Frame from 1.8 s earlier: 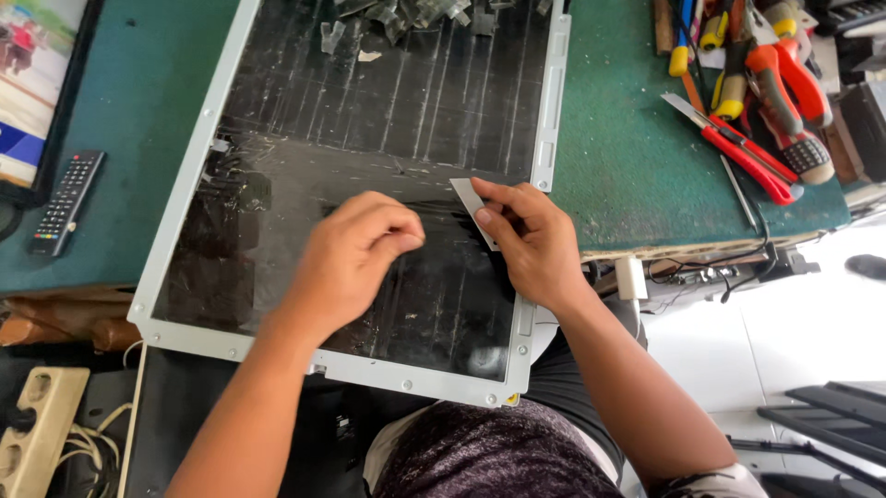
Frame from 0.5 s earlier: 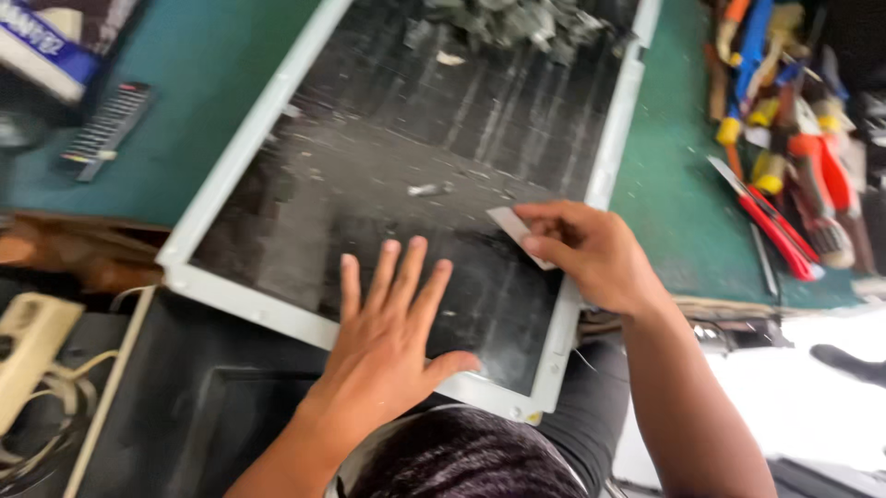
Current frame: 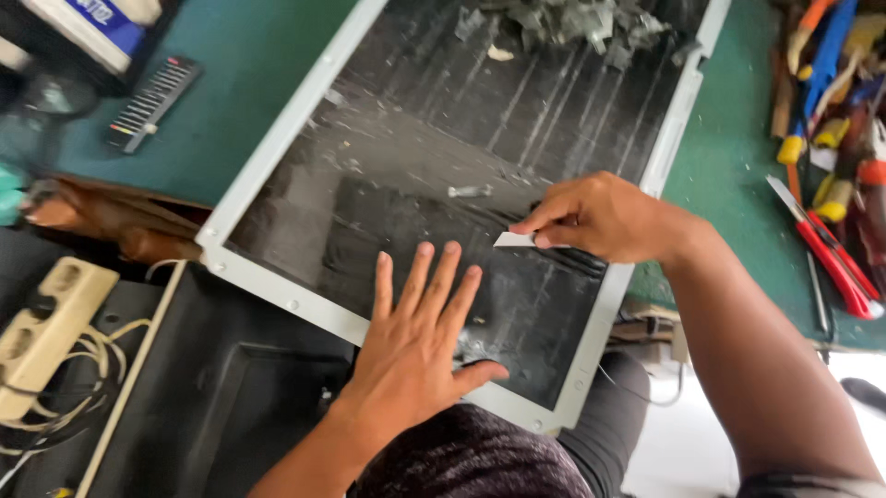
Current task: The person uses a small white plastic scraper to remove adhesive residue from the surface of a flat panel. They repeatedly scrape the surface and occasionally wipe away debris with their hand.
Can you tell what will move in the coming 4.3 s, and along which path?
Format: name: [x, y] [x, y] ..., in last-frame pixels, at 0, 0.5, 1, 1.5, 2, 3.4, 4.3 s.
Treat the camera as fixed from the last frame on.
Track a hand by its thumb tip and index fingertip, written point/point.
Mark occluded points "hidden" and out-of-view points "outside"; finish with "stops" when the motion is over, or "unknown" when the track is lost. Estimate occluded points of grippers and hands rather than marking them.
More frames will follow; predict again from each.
small silver-white scraper blade: [519, 239] [539, 252] [548, 254] [552, 259] [557, 252] [520, 227] [503, 219]
right hand: [540, 240]/[516, 233] [553, 252]/[524, 246] [561, 252]/[534, 248] [570, 257]/[543, 253] [573, 252]/[541, 246] [535, 230]/[505, 218] [522, 225]/[494, 211]

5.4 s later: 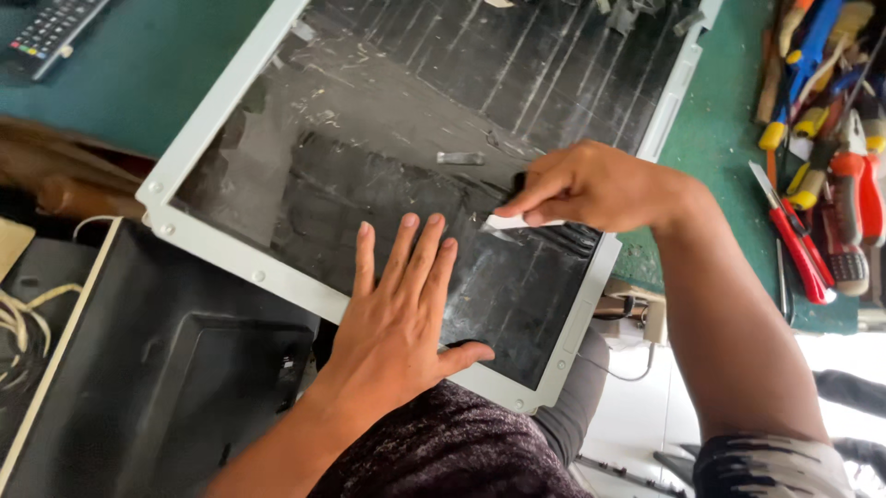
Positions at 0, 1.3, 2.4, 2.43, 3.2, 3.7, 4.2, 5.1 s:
small silver-white scraper blade: [515, 221] [529, 228] [560, 202] [562, 209] [556, 193] [556, 194] [557, 191] [550, 195]
left hand: [494, 355]/[452, 239] [495, 353]/[454, 241] [517, 262]/[504, 247] [519, 267]/[508, 248] [523, 230]/[512, 235] [530, 244]/[523, 246] [530, 252]/[521, 256] [502, 236]/[490, 239]
right hand: [528, 220]/[495, 214] [540, 224]/[511, 222] [567, 214]/[574, 181] [567, 220]/[577, 186] [563, 206]/[572, 178] [562, 207]/[571, 180] stops

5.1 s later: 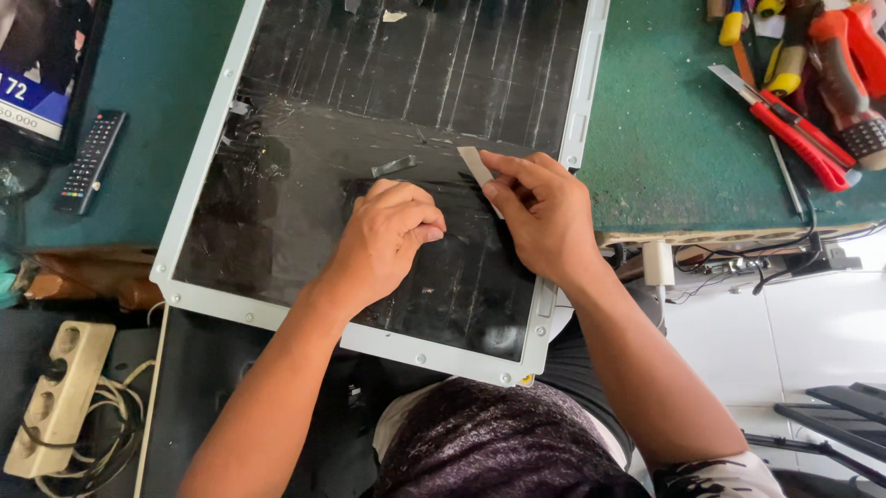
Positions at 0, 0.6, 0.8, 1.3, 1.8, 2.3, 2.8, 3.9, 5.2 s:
small silver-white scraper blade: [479, 176] [476, 172] [470, 175] [451, 198] [434, 221] [465, 220] [458, 213] [438, 224] [437, 212]
left hand: [445, 227]/[438, 233] [441, 232]/[435, 235] [441, 234]/[435, 236] [432, 270]/[436, 247] [425, 279]/[423, 262] [428, 283]/[414, 288] [427, 284]/[409, 287] [429, 291]/[406, 302] [429, 290]/[408, 308]
right hand: [491, 184]/[487, 157] [489, 183]/[484, 156] [486, 190]/[481, 164] [472, 201]/[451, 188] [451, 213]/[423, 217] [479, 212]/[449, 217] [477, 207]/[448, 211] [458, 214]/[432, 220] [458, 207]/[428, 215]

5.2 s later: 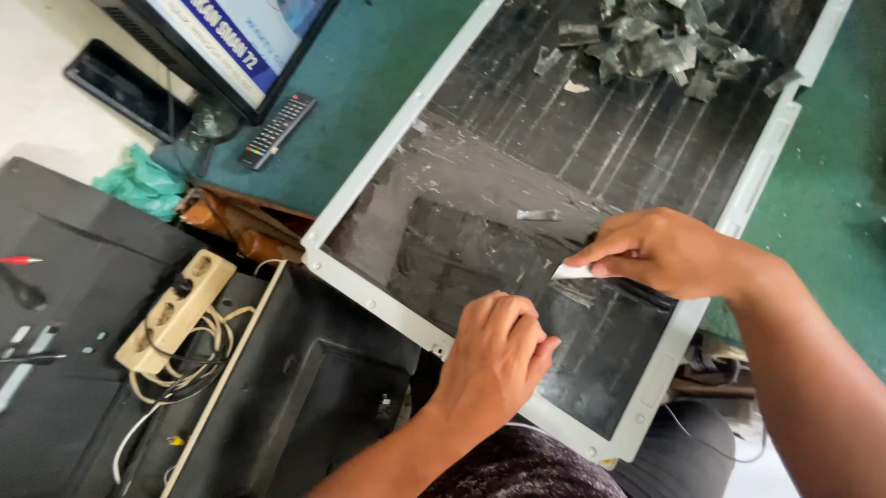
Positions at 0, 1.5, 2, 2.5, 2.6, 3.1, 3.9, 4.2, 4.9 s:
small silver-white scraper blade: [576, 271] [595, 291] [602, 294] [601, 296] [599, 284] [597, 277] [604, 292] [575, 274] [609, 295]
right hand: [599, 274]/[566, 271] [604, 285]/[578, 284] [612, 289]/[587, 289] [611, 289]/[587, 290] [612, 283]/[587, 281] [614, 279]/[586, 273] [617, 287]/[581, 284] [599, 273]/[564, 268] [619, 285]/[595, 283]

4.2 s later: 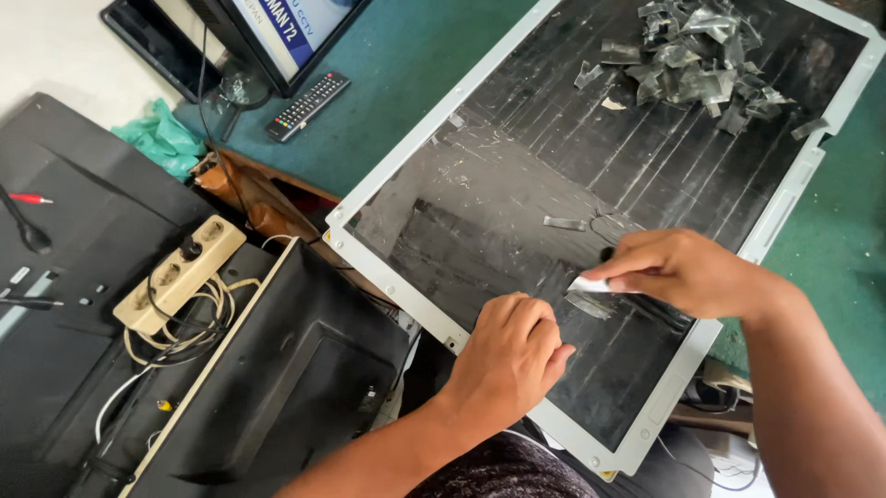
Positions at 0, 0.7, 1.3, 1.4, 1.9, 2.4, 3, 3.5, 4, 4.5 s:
small silver-white scraper blade: [592, 285] [626, 309] [607, 281] [589, 283] [587, 287] [583, 289] [604, 300] [604, 300] [609, 260] [625, 253]
right hand: [616, 287]/[582, 277] [636, 301]/[613, 295] [623, 285]/[599, 277] [607, 283]/[585, 277] [605, 286]/[582, 280] [603, 288]/[582, 281] [612, 299]/[590, 297] [615, 297]/[592, 295] [624, 263]/[617, 250] [567, 308]/[569, 297]

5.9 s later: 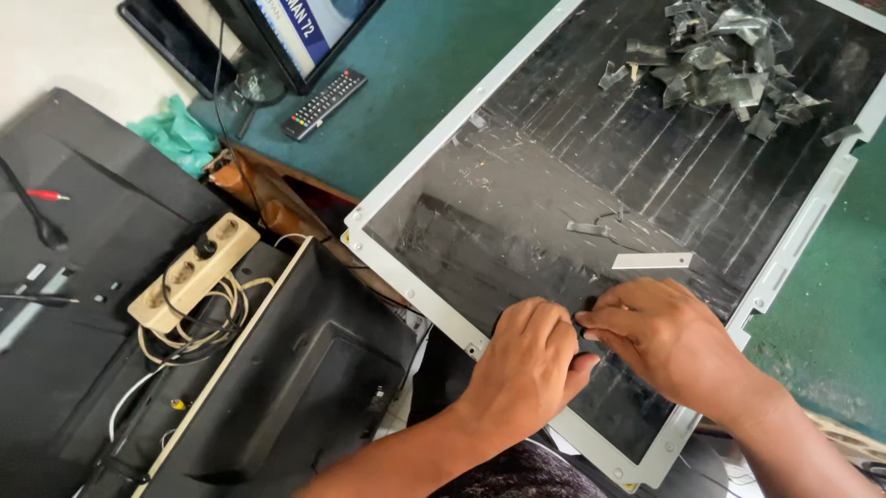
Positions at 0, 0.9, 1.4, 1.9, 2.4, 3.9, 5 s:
small silver-white scraper blade: [652, 260] [652, 260] [652, 260] [652, 260] [640, 251] [608, 294] [619, 293]
translucent gray piece of film: hidden [607, 331] [619, 335] [730, 243] [656, 134] stops
left hand: [594, 357]/[569, 339] [592, 355]/[564, 358] [591, 355]/[563, 356] [593, 355]/[565, 357] [590, 356]/[562, 349] [589, 353]/[561, 356] [588, 365]/[560, 365]
right hand: [597, 332]/[585, 324] [634, 343]/[620, 341] [648, 330]/[640, 331] [730, 221]/[732, 210] [666, 251]/[662, 239] [631, 303]/[604, 283] [645, 299]/[611, 286]

